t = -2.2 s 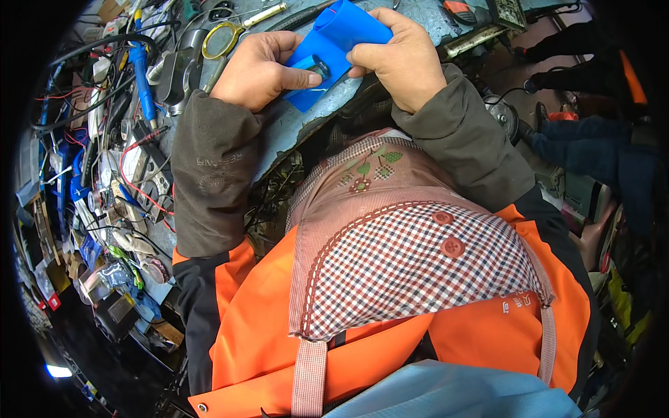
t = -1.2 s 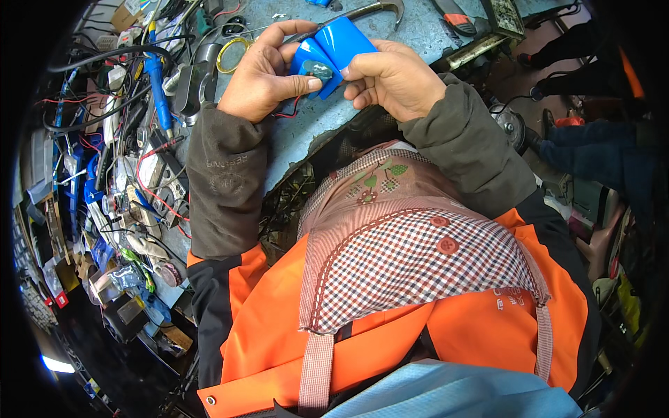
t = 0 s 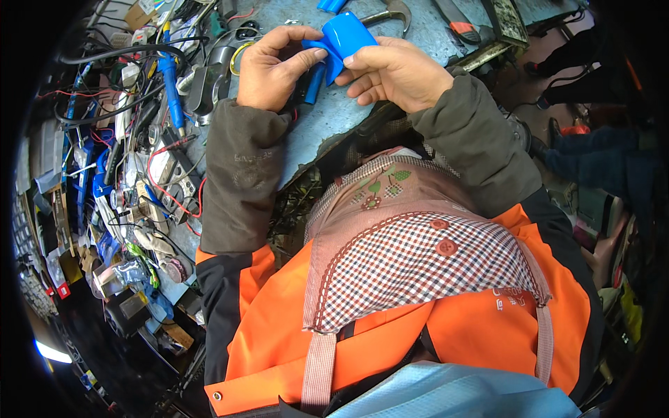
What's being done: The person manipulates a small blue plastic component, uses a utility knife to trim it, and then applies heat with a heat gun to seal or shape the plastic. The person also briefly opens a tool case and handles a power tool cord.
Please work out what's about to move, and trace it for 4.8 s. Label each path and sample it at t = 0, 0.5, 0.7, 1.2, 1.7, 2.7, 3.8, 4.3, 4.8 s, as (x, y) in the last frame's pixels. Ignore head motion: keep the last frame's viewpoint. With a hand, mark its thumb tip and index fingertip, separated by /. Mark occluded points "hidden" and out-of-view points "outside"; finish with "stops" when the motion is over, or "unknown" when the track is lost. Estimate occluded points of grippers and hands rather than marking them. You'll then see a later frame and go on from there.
blue heat-shrink tubing roll: (346, 40) (346, 62) (361, 62) (377, 77) (390, 135) (342, 146) (348, 173) (346, 185) (355, 195)
black and red utility knife: (456, 20) (456, 20) (456, 20) (456, 20) (456, 20) (440, 107) (435, 129) (430, 138) (426, 144)
left hand: (321, 56)/(320, 39) (329, 51)/(323, 38) (348, 44)/(340, 32) (352, 52)/(350, 44) (386, 116)/(397, 111) (315, 104)/(340, 110) (347, 144)/(358, 140) (350, 157)/(359, 155) (364, 172)/(373, 167)
right hand: (349, 59)/(342, 64) (372, 38)/(388, 0) (378, 33)/(373, 32) (392, 53)/(384, 50) (407, 102)/(409, 99) (476, 127)/(444, 92) (473, 135)/(438, 110) (464, 143)/(433, 121) (456, 148)/(428, 126)

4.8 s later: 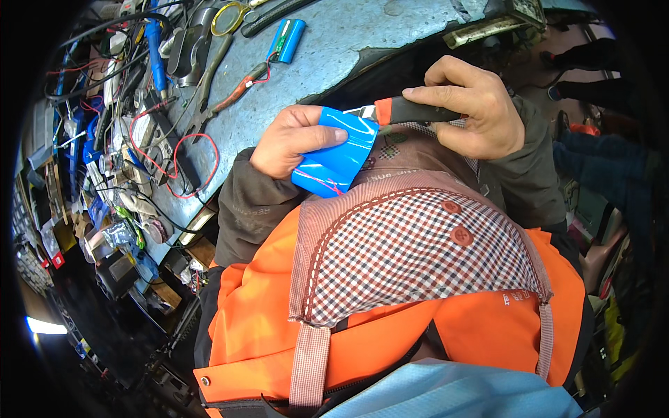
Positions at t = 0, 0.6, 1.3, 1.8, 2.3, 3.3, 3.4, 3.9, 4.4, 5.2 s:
blue heat-shrink tubing roll: (331, 160) (340, 165) (336, 174) (237, 160) (161, 90) (164, 102) stops
blue heat-shrink sleeve piece: hidden hidden (344, 144) (207, 131) (140, 82) (379, 143) (382, 115) (352, 98) (386, 110) (382, 131)
black and red utility knife: (412, 111) (407, 109) outside outside stops
black plastic tool case: hidden hidden hidden hidden (378, 77) (440, 112) (439, 113) (442, 124) (448, 129) (440, 130)
white plastic packet: hidden hidden hidden hidden hidden hidden hidden hidden (448, 127) (436, 113)
left hand: (339, 136)/(352, 132) (353, 142)/(366, 137) (338, 156)/(352, 142) (207, 137)/(233, 124) (139, 76)/(146, 80) (372, 132)/(378, 120) (380, 114)/(387, 99) (351, 94)/(369, 82) (381, 113)/(392, 111) (371, 132)/(379, 129)
right hand: (446, 119)/(413, 91) (441, 116)/(408, 91) outside (412, 70)/(413, 62) (402, 55)/(396, 52) (483, 107)/(479, 94) (483, 105)/(483, 91) (498, 134)/(494, 122) (476, 176)/(465, 167) (465, 122)/(467, 113)

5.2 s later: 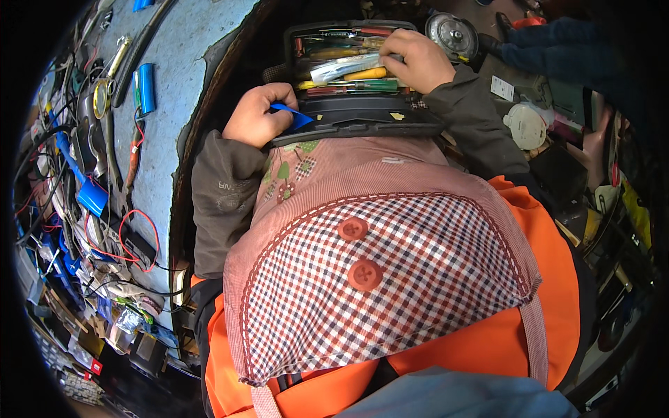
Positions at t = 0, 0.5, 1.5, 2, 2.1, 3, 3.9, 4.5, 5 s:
blue heat-shrink sleeve piece: (293, 115) (296, 110) (288, 110) (294, 101) (293, 101) (267, 71) (246, 154) (191, 175) (196, 130)
black plastic tool case: (355, 82) (354, 81) (353, 76) (362, 74) (362, 72) (355, 62) (334, 58) hidden hidden
thin metal hand tool: hidden (354, 35) outside hidden hidden hidden hidden hidden hidden
left hand: (281, 123)/(289, 115) (288, 117)/(294, 108) (281, 113)/(287, 105) (283, 104)/(291, 97) (286, 104)/(293, 98) (251, 68)/(251, 64) (240, 153)/(245, 154) (183, 173)/(195, 177) (176, 132)/(190, 130)
right hand: (385, 60)/(383, 50) (374, 45)/(367, 38) outside unknown

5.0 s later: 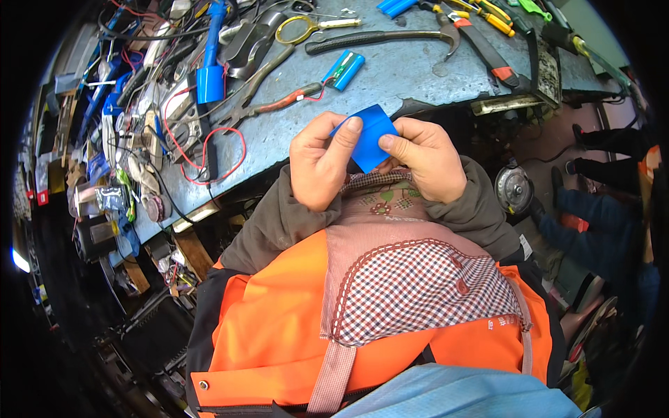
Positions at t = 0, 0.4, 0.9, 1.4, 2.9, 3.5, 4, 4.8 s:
blue heat-shrink sleeve piece: (367, 137) (382, 136) (380, 156) (379, 169) (402, 162) (401, 150) (422, 82) (397, 50)
blue battery pack with wire lead: (344, 70) (344, 70) (344, 70) (344, 70) (344, 70) (344, 70) (344, 69) (359, 76)
left hand: (360, 127)/(361, 132) (372, 126)/(377, 129) (381, 176)/(395, 125) (384, 181)/(395, 145) (402, 182)/(405, 146) (399, 172)/(397, 130) (352, 83)/(321, 53) (360, 92)/(347, 67)
right hand: (381, 138)/(373, 143) (387, 133)/(384, 141) (382, 156)/(392, 156) (384, 163)/(396, 167) (402, 143)/(405, 159) (406, 143)/(400, 148) (427, 62)/(418, 71) (401, 32)/(397, 41)

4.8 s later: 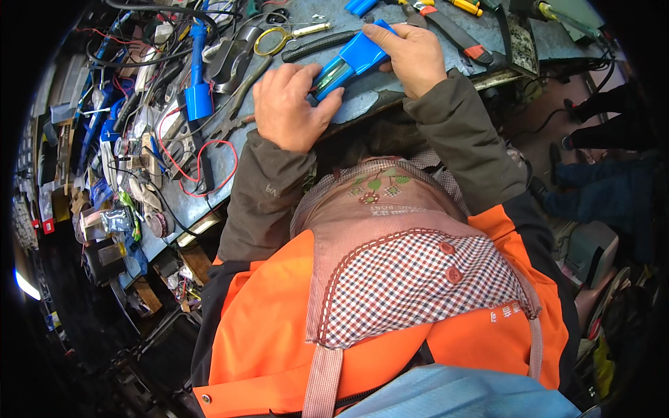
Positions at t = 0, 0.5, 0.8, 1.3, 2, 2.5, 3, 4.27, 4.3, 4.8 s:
blue heat-shrink sleeve piece: (367, 48) (371, 50) (369, 53) (359, 64) (363, 66) (362, 72) (361, 79) (330, 93) (328, 92) (320, 93)
blue battery pack with wire lead: (332, 77) (339, 81) (338, 80) (327, 82) (331, 83) (329, 87) (330, 86) (324, 92) stops
left hand: (336, 93)/(320, 71) (340, 95)/(329, 69) (340, 95)/(327, 70) (340, 93)/(324, 56) (316, 82)/(313, 67) (318, 90)/(316, 76) (308, 85)/(299, 71) (308, 91)/(302, 85) (303, 89)/(299, 84) (294, 82)/(298, 84)
right hand: (367, 30)/(366, 39) (370, 28)/(370, 40) (370, 30)/(366, 42) (359, 49)/(353, 54) (365, 58)/(358, 54) (364, 63)/(357, 60) (362, 71)/(355, 67) (338, 87)/(329, 88) (341, 85)/(328, 85) (339, 98)/(324, 75)

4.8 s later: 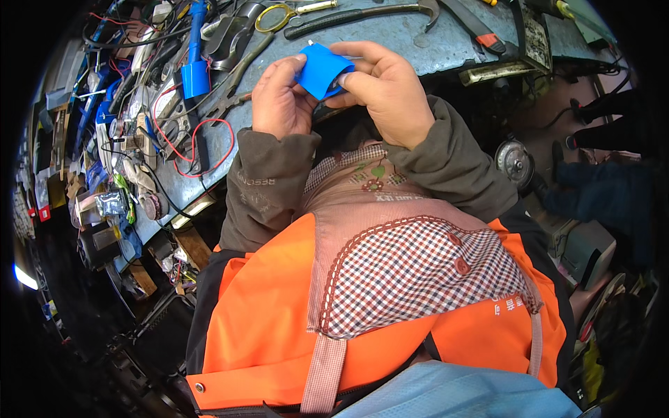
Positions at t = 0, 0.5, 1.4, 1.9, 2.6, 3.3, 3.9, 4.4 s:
blue heat-shrink sleeve piece: (323, 70) (324, 65) (323, 72) (329, 74) (333, 84) (339, 86) (346, 61) (350, 61)
blue battery pack with wire lead: (326, 73) (324, 66) (321, 70) (329, 74) (333, 84) (339, 86) (346, 61) (350, 61)
left hand: (296, 58)/(300, 60) (342, 85)/(307, 51) (335, 99)/(305, 49) (339, 100)/(301, 32) (337, 107)/(319, 39) (338, 109)/(325, 40) (350, 87)/(331, 17) (349, 78)/(336, 21)
right hand: (344, 75)/(328, 52) (345, 70)/(335, 52) (353, 81)/(342, 60) (349, 80)/(346, 64) (344, 88)/(348, 60) (342, 93)/(339, 68) (348, 69)/(348, 49) (356, 65)/(364, 43)

